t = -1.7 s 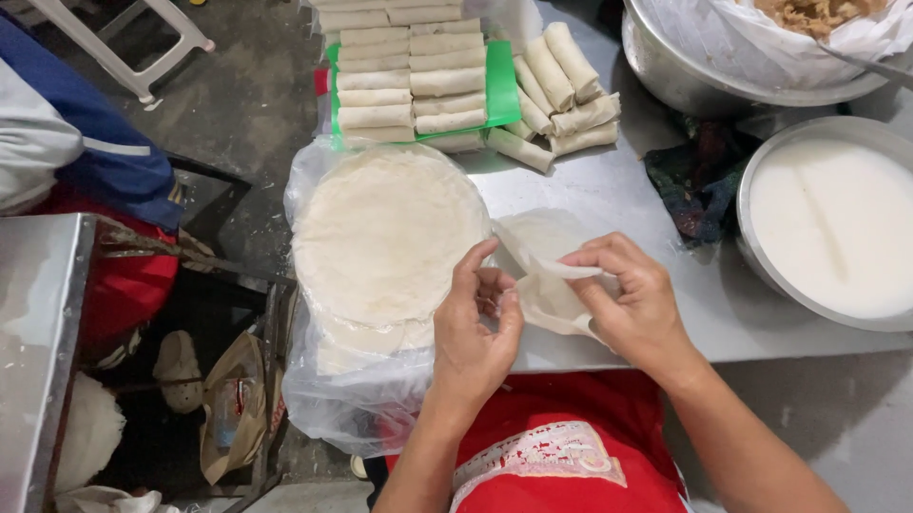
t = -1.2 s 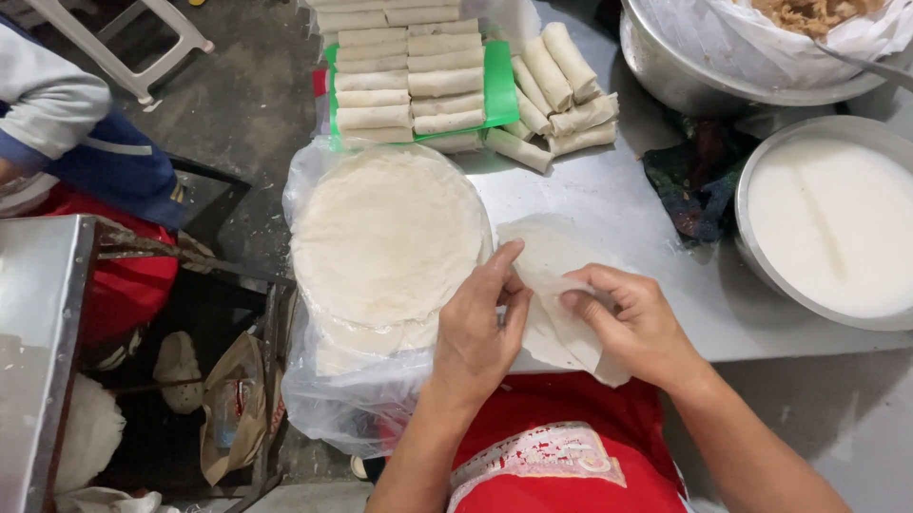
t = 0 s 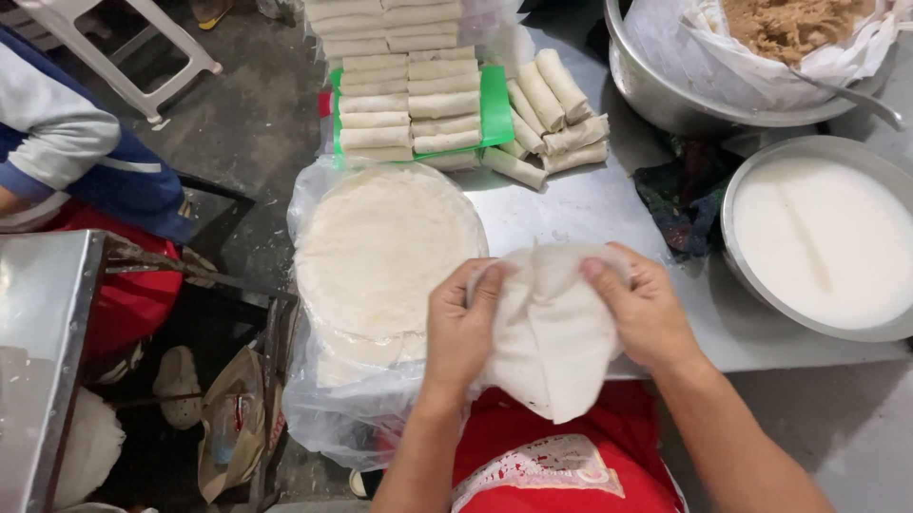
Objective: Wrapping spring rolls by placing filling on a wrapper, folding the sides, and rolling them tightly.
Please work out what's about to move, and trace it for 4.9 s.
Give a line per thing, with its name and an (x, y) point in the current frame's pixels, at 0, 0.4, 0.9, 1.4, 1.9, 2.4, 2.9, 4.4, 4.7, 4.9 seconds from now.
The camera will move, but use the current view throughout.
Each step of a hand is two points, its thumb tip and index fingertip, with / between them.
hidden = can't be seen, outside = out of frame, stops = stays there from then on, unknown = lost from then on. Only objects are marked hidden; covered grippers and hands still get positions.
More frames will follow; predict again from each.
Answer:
thin round spring roll wrapper: (568, 328) (614, 290) (672, 263) (585, 273) (591, 294) (588, 305) stops
thin round spring roll wrapper: (514, 325) (458, 305) (350, 285) (405, 235) (395, 247) stops
metal fork: (837, 91) (837, 91) (837, 91) (837, 91) (837, 91) (837, 91) (837, 91) outside (903, 13) outside
left hand: (498, 260)/(516, 265) (390, 251)/(412, 256) (285, 242)/(311, 229) (364, 222)/(327, 184) (591, 396)/(572, 369) (588, 371)/(574, 376) (579, 364)/(573, 378) (588, 370)/(575, 386) (588, 369)/(572, 386) (575, 367)/(572, 384)
right hand: (583, 263)/(579, 272) (690, 227)/(676, 212) (717, 211)/(700, 213) (650, 287)/(644, 255) (745, 281)/(774, 239) (553, 315)/(566, 242) (563, 299)/(581, 233) outside outside/(912, 9) outside

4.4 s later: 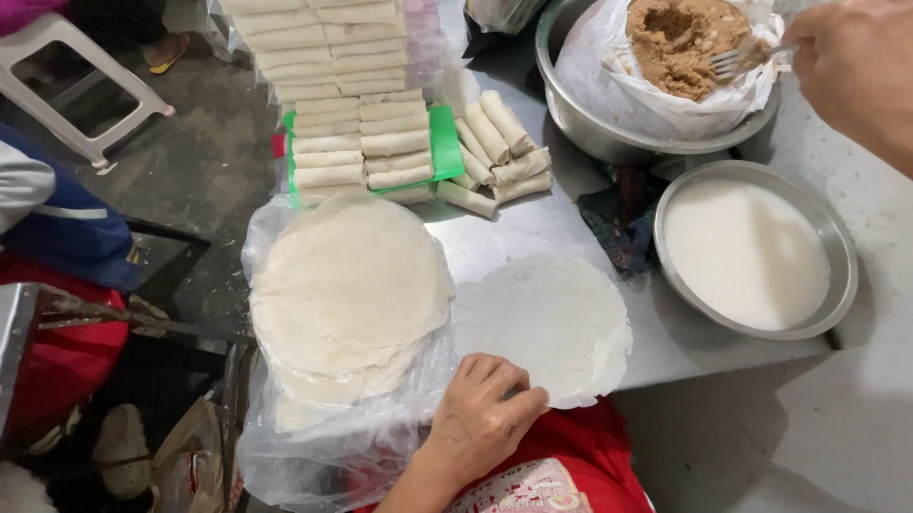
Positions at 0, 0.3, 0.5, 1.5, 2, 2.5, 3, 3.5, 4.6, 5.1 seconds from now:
thin round spring roll wrapper: (542, 328) (542, 328) (542, 328) (542, 328) (542, 328) (542, 328) (542, 328) (542, 328) (530, 314) (539, 315)
metal fork: (770, 51) (770, 63) (791, 48) (583, 364) (575, 364) (582, 345) (590, 338) hidden (748, 100) (748, 100)
left hand: (543, 389)/(532, 407) (543, 389)/(530, 407) (531, 387)/(529, 404) (526, 390)/(521, 399) (530, 391)/(525, 398) (530, 393)/(525, 398) (530, 394)/(522, 400) (534, 398)/(525, 402) (527, 353)/(527, 356) (506, 337)/(553, 329)
right hand: (807, 33)/(795, 45) (790, 52)/(781, 59) (829, 53)/(805, 46) (631, 381)/(588, 364) (616, 377)/(575, 364) (622, 366)/(585, 348) (637, 364)/(596, 337) (765, 110)/(735, 72) (549, 356)/(550, 358) (601, 353)/(591, 328)

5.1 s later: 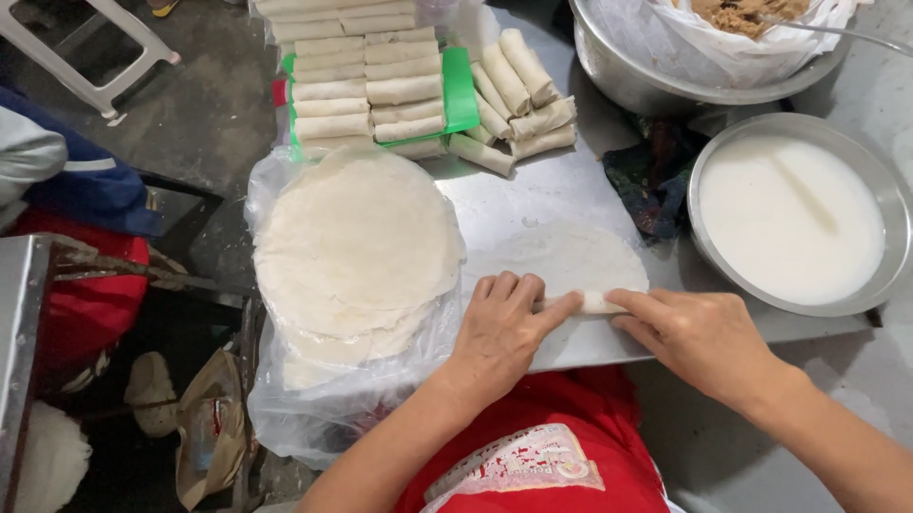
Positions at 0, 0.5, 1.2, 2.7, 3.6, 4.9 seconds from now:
thin round spring roll wrapper: (562, 282) (537, 277) (545, 274) (546, 275) (544, 263) (544, 248)
left hand: (522, 303)/(574, 297) (501, 318)/(511, 311) (538, 319)/(543, 310) (540, 328)/(543, 303) (537, 297)/(536, 293) (509, 259)/(515, 255)
right hand: (622, 322)/(614, 296) (572, 306)/(537, 289) (601, 306)/(566, 302) (601, 241)/(569, 242) (555, 290)/(556, 287) (564, 243)/(555, 244)

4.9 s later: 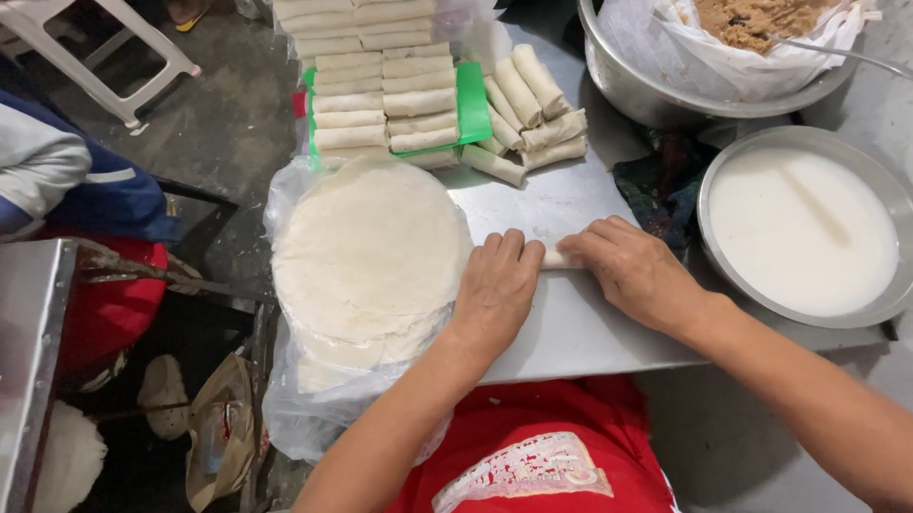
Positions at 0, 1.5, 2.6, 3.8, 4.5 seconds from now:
thin round spring roll wrapper: (555, 258) (515, 224) (421, 106) stops
left hand: (520, 268)/(526, 264) (503, 221)/(512, 212) (401, 115)/(388, 118) (420, 122)/(416, 91) (406, 120)/(416, 88)
right hand: (575, 253)/(566, 254) (524, 226)/(518, 214) (456, 107)/(451, 102) (447, 115)/(437, 94) (482, 130)/(441, 100)

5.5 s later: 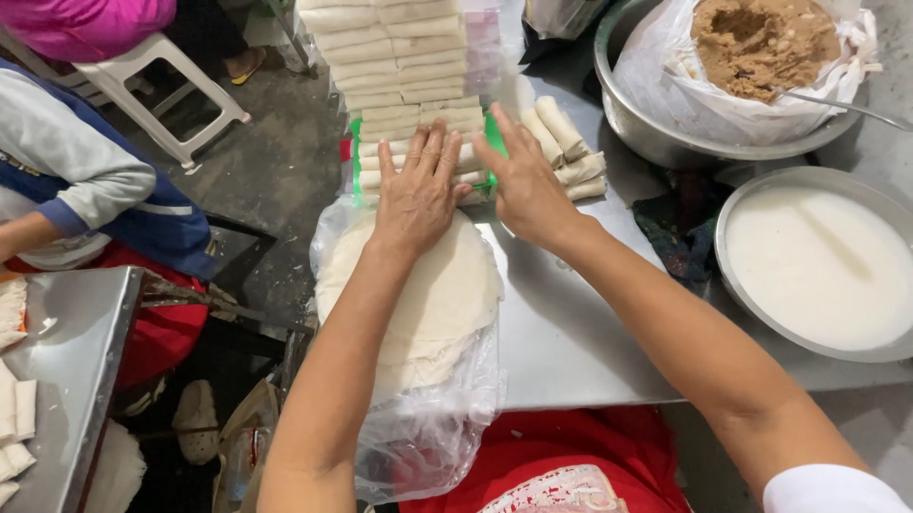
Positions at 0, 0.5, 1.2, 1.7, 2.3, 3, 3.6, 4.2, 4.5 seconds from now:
thin round spring roll wrapper: (415, 288) (415, 288) (401, 280) (399, 278) (586, 305) (587, 330) stops
metal fork: (843, 105) (843, 105) (843, 105) (843, 105) (843, 105) (843, 105) (843, 105) (821, 36) (871, 11)
left hand: (472, 184)/(457, 135) (398, 221)/(355, 172) (255, 376)/(269, 369) (403, 335)/(403, 317) (567, 337)/(560, 317) (588, 396)/(579, 400) (590, 399)/(583, 400) (568, 388)/(575, 406) (575, 389)/(574, 404)
right hand: (508, 178)/(471, 138) (553, 224)/(541, 174) (484, 272)/(486, 265) (457, 311)/(455, 309) (685, 262)/(688, 229) (556, 327)/(573, 262) (574, 317)/(607, 251) (881, 52)/(856, 47) outside

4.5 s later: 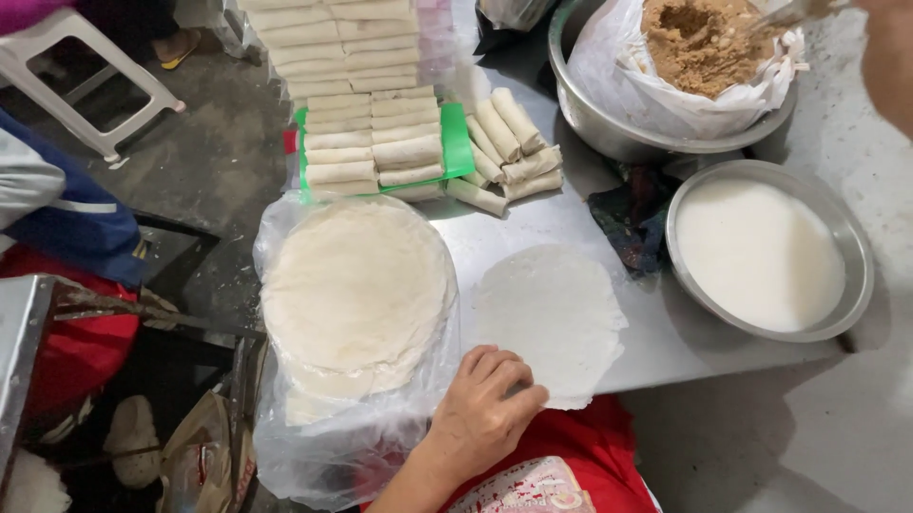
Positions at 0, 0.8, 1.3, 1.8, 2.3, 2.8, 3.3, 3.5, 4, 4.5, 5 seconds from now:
thin round spring roll wrapper: (549, 325) (549, 325) (549, 310) (548, 324) (549, 327) (549, 327) (550, 324) (556, 307) (545, 303) (547, 292) (548, 303)
metal fork: (799, 11) (734, 143) (612, 355) (588, 350) (603, 331) (755, 93) (764, 93) (767, 92) (776, 92) stops
left hand: (536, 382)/(535, 398) (522, 382)/(529, 406) (536, 356)/(524, 360) (540, 397)/(532, 395) (540, 399)/(530, 397) (540, 401)/(528, 401) (544, 394)/(529, 389) (538, 324)/(521, 323) (543, 338)/(543, 331) (523, 293)/(538, 285) (530, 351)/(550, 326)
right hand: (857, 43)/(833, 54) (789, 163)/(751, 148) (663, 376)/(615, 353) (631, 361)/(584, 347) (649, 348)/(608, 330) (816, 110)/(770, 86) (769, 95)/(723, 84) (723, 79)/(694, 78) (553, 341)/(555, 341) (553, 323)/(548, 318) (556, 339)/(557, 355)

